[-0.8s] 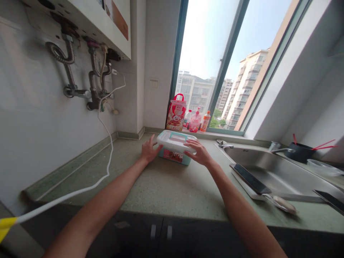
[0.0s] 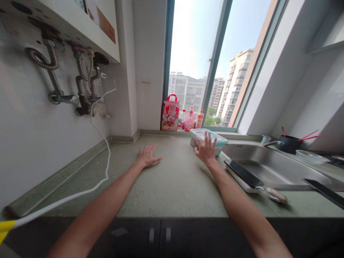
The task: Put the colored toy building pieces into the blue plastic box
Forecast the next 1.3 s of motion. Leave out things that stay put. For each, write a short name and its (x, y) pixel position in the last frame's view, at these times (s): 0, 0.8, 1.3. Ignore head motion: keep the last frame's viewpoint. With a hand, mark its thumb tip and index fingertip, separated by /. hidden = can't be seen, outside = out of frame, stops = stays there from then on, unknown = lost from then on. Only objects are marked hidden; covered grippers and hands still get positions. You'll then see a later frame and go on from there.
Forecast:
right hand: (194, 148)/(195, 138) (173, 160)/(173, 153) (175, 158)/(174, 154)

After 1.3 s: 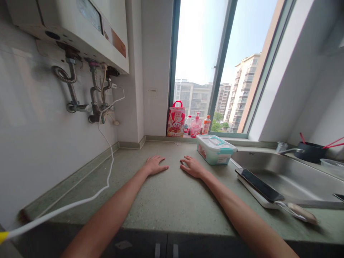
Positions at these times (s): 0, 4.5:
light blue plastic box: (216, 152) (172, 169)
white box lid with blue handle: (216, 143) (206, 143)
left hand: (168, 167)/(165, 158) (151, 153)/(156, 151)
right hand: (181, 166)/(180, 160) (201, 150)/(208, 143)

